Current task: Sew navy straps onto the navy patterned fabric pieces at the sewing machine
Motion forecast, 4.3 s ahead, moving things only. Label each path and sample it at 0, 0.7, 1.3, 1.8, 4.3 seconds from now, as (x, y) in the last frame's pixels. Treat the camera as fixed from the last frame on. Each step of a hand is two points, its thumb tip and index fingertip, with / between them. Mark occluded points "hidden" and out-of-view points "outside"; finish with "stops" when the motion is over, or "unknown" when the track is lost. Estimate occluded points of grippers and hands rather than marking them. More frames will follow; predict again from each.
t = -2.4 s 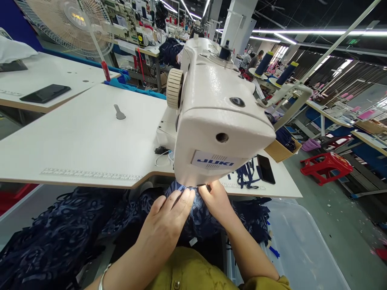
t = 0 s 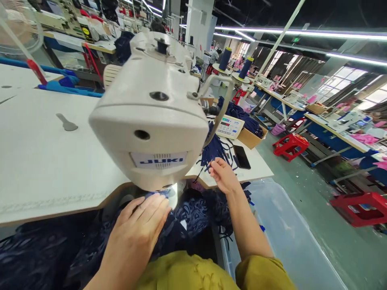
navy patterned fabric piece: (184, 217) (173, 228) (173, 224) (175, 224) (177, 223)
navy strap: (204, 168) (180, 184) (179, 186) (179, 187) hidden
right hand: (211, 161)/(210, 164) (174, 189)/(178, 189) (174, 189)/(176, 188) (174, 188)/(176, 187) (164, 178)/(158, 168)

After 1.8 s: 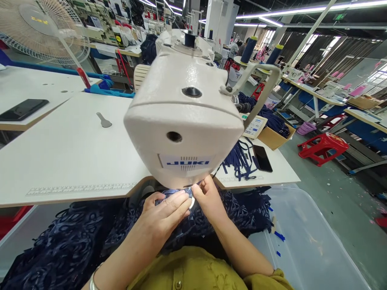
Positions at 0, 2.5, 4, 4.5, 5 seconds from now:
navy patterned fabric piece: (193, 221) (196, 221) (194, 227) (200, 232) (185, 222)
left hand: (183, 211)/(193, 200) (188, 210)/(191, 196) (187, 208)/(191, 195) (189, 217)/(196, 208) (170, 210)/(174, 199)
right hand: (193, 186)/(194, 184) (184, 175)/(178, 164) (195, 204)/(198, 214) (199, 211)/(199, 214) (186, 193)/(185, 194)

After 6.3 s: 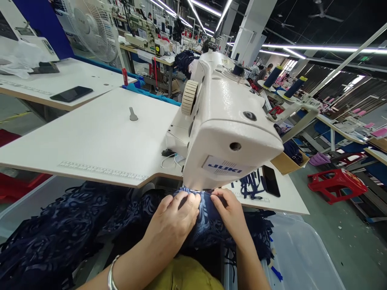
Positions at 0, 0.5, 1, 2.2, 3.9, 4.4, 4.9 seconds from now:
navy patterned fabric piece: (207, 222) (213, 221) (199, 218) (202, 226) (199, 230) (220, 234) (226, 232)
navy strap: hidden hidden hidden hidden hidden (162, 226) (127, 210)
left hand: (195, 208)/(201, 197) (211, 230)/(201, 198) (179, 208)/(186, 195) (181, 212)/(197, 201) (186, 234)/(195, 212) (149, 228)/(135, 243) (83, 205)/(74, 206)
right hand: (214, 196)/(213, 197) (230, 204)/(233, 214) (219, 198)/(220, 194) (205, 190)/(202, 198) (201, 212)/(202, 218) (289, 200)/(285, 202) (277, 195)/(279, 196)

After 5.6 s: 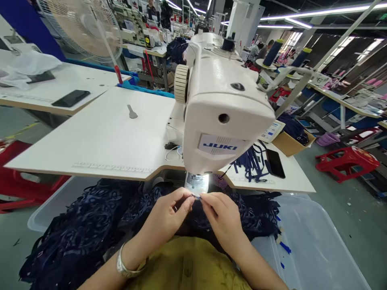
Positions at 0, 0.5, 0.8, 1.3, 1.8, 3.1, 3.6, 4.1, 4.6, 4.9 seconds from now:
navy patterned fabric piece: (198, 222) (199, 221) (200, 227) (200, 221) (205, 220) (201, 222) (204, 225) (205, 223) (202, 209) (206, 208)
navy strap: (197, 197) (198, 197) (200, 203) (201, 202) (206, 198) (209, 199) (215, 200) (220, 206) (212, 181) (206, 179)
left hand: (194, 201)/(194, 205) (185, 207)/(198, 200) (190, 213)/(200, 205) (190, 208)/(199, 201) (196, 213)/(199, 205) (202, 216)/(202, 221) (202, 215)/(202, 219) (201, 216)/(202, 213) (197, 193)/(198, 183) (194, 204)/(207, 195)
right hand: (204, 202)/(198, 197) (203, 202)/(197, 195) (202, 201)/(199, 206) (205, 204)/(197, 201) (210, 200)/(206, 195) (203, 209)/(201, 209) (206, 208)/(206, 207) (206, 210)/(209, 211) (203, 188)/(204, 186) (206, 179)/(207, 177)

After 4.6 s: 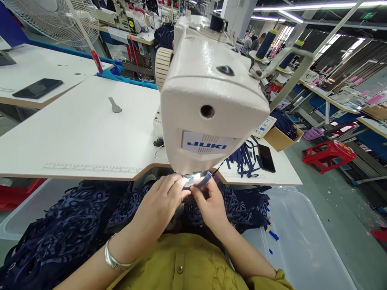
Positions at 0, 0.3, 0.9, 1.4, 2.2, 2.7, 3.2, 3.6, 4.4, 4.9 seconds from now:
navy patterned fabric piece: (192, 209) (196, 210) (202, 208) (205, 208) (204, 208) (194, 196) (202, 206) (153, 202) (80, 216) (67, 222)
left hand: (186, 194)/(188, 183) (184, 205)/(198, 195) (192, 196)/(198, 186) (192, 196)/(197, 184) (193, 198)/(193, 184) (182, 202)/(171, 184) (138, 205)/(136, 199) (132, 220)/(129, 212) (44, 253)/(44, 226) (89, 229)/(82, 221)
right hand: (193, 187)/(194, 185) (197, 178)/(198, 176) (197, 166)/(193, 165) (195, 165)/(191, 166) (195, 167)/(188, 165) (195, 168)/(191, 164) unknown

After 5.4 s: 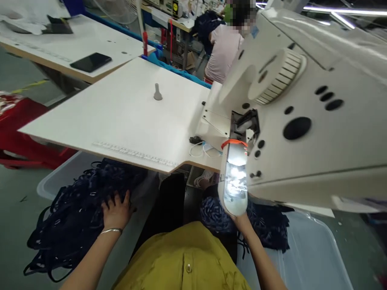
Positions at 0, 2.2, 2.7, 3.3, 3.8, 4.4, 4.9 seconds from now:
navy patterned fabric piece: hidden (227, 244) (250, 229) stops
left hand: (134, 206)/(126, 194) (240, 240)/(231, 234) (245, 219)/(229, 231) (231, 213)/(246, 201) (227, 211)/(243, 198) (230, 215)/(246, 199) (231, 212)/(239, 196)
right hand: (229, 206)/(228, 202) (240, 260)/(230, 236) (253, 209)/(251, 216) (254, 196)/(248, 188) (249, 188)/(242, 193) stops

